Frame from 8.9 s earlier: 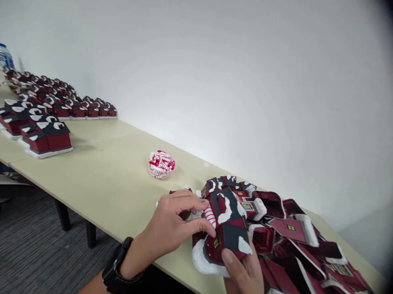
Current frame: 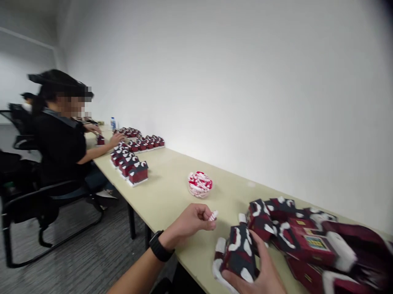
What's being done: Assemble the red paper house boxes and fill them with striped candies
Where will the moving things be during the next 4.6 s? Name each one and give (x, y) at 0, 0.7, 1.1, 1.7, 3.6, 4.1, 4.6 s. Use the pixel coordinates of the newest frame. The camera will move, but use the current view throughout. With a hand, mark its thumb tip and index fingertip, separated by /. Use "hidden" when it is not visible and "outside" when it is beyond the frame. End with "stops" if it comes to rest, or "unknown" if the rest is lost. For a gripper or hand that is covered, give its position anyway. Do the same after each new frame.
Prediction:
red paper house with snowy roof: (237, 255) (254, 266) (251, 265) (247, 263) (247, 246) (216, 227) (151, 178)
red and white striped candy: (213, 216) (238, 244) (236, 242) (234, 242) hidden hidden hidden
left hand: (221, 230)/(210, 225) (241, 255)/(239, 251) (241, 250)/(237, 244) (240, 249)/(232, 250) (250, 273)/(238, 238) (215, 243)/(211, 215) (152, 183)/(144, 173)
right hand: (227, 266)/(249, 236) (232, 265)/(264, 248) (231, 266)/(261, 248) (228, 264)/(256, 242) unknown

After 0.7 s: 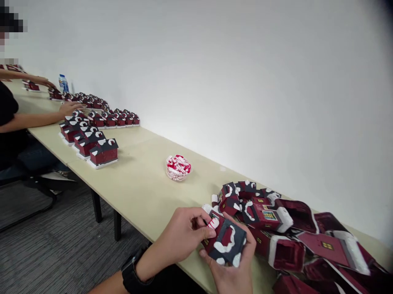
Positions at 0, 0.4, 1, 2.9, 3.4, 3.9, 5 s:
red paper house with snowy roof: (223, 238) (221, 239) (218, 238) (216, 221) (192, 209) (121, 160) (121, 158)
left hand: (215, 232)/(213, 229) (216, 228)/(212, 223) (216, 229)/(206, 229) (217, 243)/(209, 215) (190, 223)/(187, 198) (122, 165)/(110, 153) (184, 158)/(187, 156)

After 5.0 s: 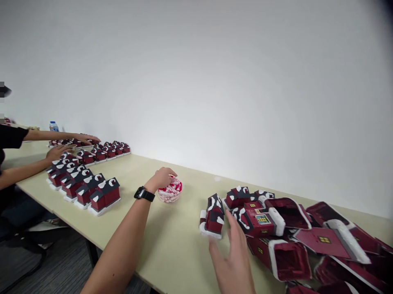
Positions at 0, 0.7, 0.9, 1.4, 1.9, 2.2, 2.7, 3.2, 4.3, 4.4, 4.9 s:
red paper house with snowy roof: (213, 216) (203, 223) (205, 223) (232, 227) (234, 228) (232, 228) (227, 228) (213, 236) (120, 202) (122, 200) (116, 196)
red and white striped candy: hidden hidden (194, 178) (225, 210) (225, 215) (223, 218) (222, 219) hidden hidden hidden hidden
left hand: (174, 179)/(177, 176) (174, 180)/(173, 180) (196, 180)/(193, 180) (233, 214)/(230, 211) (237, 210)/(231, 213) (235, 212)/(227, 216) (233, 213)/(223, 216) (228, 211)/(223, 216) (125, 196)/(125, 185) (125, 198)/(125, 185) (118, 197)/(119, 182)
right hand: (217, 235)/(227, 212) (201, 228)/(214, 201) (200, 229)/(219, 208) (218, 231)/(247, 217) (219, 233)/(247, 217) (219, 234)/(246, 218) (215, 232)/(242, 215) (209, 233)/(232, 213) (199, 257)/(211, 227) (200, 257)/(211, 228) (199, 263)/(211, 228)

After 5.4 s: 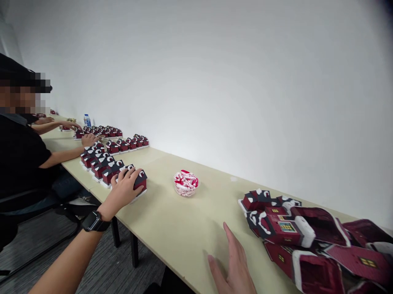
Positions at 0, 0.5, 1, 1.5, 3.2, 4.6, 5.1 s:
red paper house with snowy roof: (112, 171) (112, 171) (112, 171) (112, 171) (104, 170) (95, 148) hidden
red paper house with snowy roof: (125, 173) (125, 173) (125, 173) (125, 173) (122, 171) (97, 155) hidden
red paper house with snowy roof: (138, 183) (137, 184) (137, 184) (137, 183) (133, 180) (103, 161) (93, 148)
red paper house with snowy roof: (103, 165) (103, 165) (103, 165) (103, 165) (94, 164) (90, 143) hidden
red paper house with snowy roof: (93, 158) (93, 158) (93, 158) (93, 158) (88, 158) (82, 142) hidden
left hand: (141, 183)/(141, 171) (139, 183)/(132, 171) (140, 184)/(133, 172) (140, 184)/(133, 172) (136, 182)/(129, 170) (112, 163)/(98, 155) (103, 153)/(84, 138)

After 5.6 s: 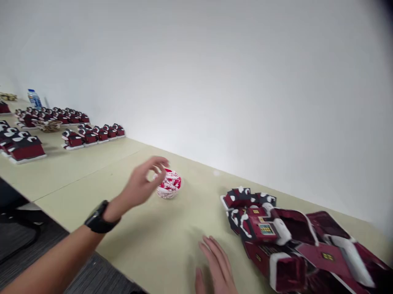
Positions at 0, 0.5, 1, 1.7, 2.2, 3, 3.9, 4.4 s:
red paper house with snowy roof: (237, 198) (232, 194) (204, 222) (205, 224) (214, 219) (216, 222) (215, 225) (217, 225)
red and white striped candy: hidden hidden hidden (172, 168) (214, 193) (219, 208) (219, 213) (221, 212)
left hand: (166, 171)/(169, 165) (245, 197)/(235, 194) (170, 170)/(170, 170) (171, 168)/(172, 169) (215, 197)/(219, 198) (221, 210)/(224, 209) (219, 212)/(226, 215) (219, 211)/(227, 215)
right hand: (202, 266)/(198, 244) (210, 269)/(206, 250) (203, 232)/(216, 200) (200, 232)/(218, 206) (217, 225)/(231, 205) (229, 224)/(222, 208) (233, 225)/(222, 215) (234, 228)/(223, 214)

